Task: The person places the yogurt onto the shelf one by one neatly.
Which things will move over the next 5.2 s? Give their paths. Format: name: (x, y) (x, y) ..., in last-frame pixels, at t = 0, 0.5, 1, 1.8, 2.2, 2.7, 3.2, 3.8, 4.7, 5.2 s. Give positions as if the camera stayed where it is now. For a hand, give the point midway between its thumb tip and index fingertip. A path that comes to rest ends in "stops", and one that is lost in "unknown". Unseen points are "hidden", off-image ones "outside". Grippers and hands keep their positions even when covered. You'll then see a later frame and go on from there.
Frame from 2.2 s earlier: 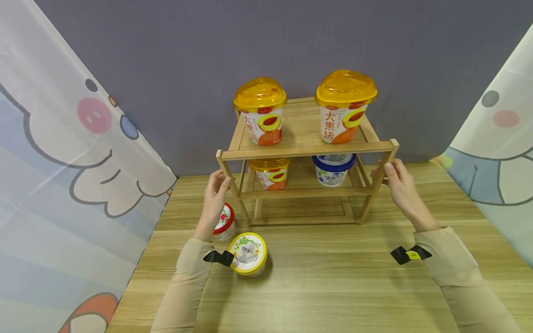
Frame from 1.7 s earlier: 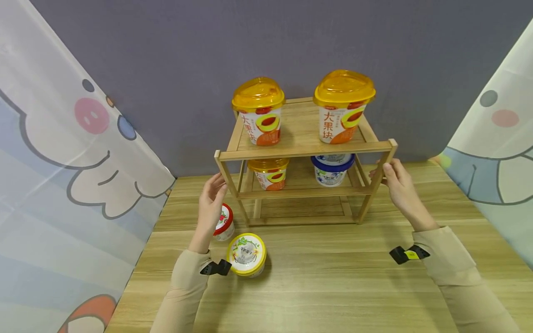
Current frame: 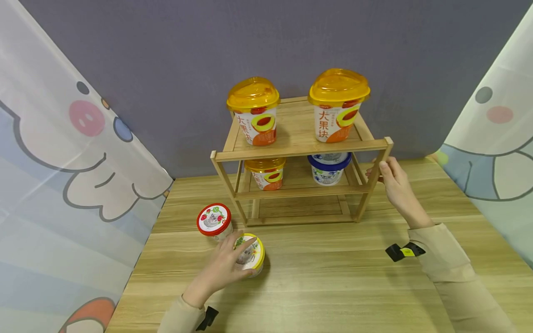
small yogurt cup with yellow-rimmed lid: (249, 254) (249, 253) (251, 252) (258, 243) (257, 243) (258, 243) (260, 239) stops
left hand: (254, 260) (255, 264) (257, 261) (265, 249) (258, 248) (254, 248) (257, 245) stops

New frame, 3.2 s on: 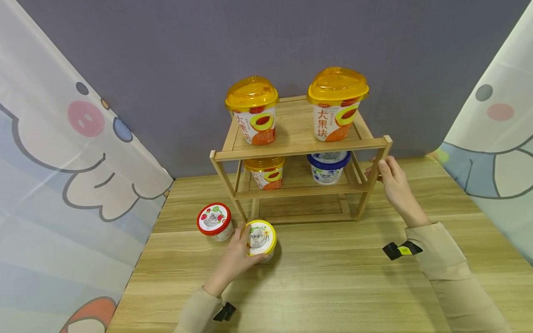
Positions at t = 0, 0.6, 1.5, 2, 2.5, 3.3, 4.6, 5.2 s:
small yogurt cup with yellow-rimmed lid: (260, 239) (262, 238) (261, 239) (261, 238) (266, 236) (297, 219) (324, 208) (328, 205)
left hand: (257, 245) (260, 242) (261, 246) (261, 245) (268, 242) (300, 224) (329, 208) (333, 207)

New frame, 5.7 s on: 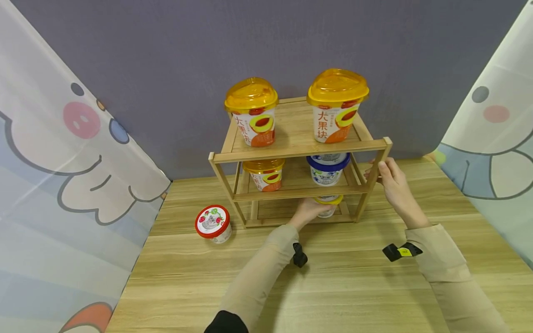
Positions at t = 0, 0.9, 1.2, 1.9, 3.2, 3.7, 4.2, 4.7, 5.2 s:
left hand: (334, 208) (335, 206) (335, 206) (328, 200) (291, 222) (270, 226) (245, 228) (222, 226) (216, 225)

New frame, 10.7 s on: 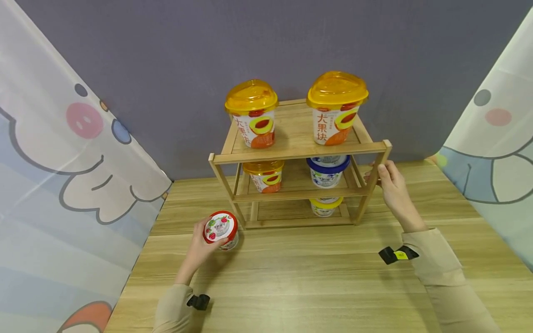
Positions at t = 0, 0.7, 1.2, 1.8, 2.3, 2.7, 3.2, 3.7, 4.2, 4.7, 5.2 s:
small yogurt cup with red-rimmed lid: (222, 229) (222, 230) (221, 231) (223, 231) (225, 229) (232, 230) (247, 228) (259, 223) (266, 218) (269, 213) (271, 209)
left hand: (215, 232) (217, 237) (218, 237) (220, 236) (222, 235) (231, 237) (247, 235) (260, 228) (265, 221) (267, 214) (270, 206)

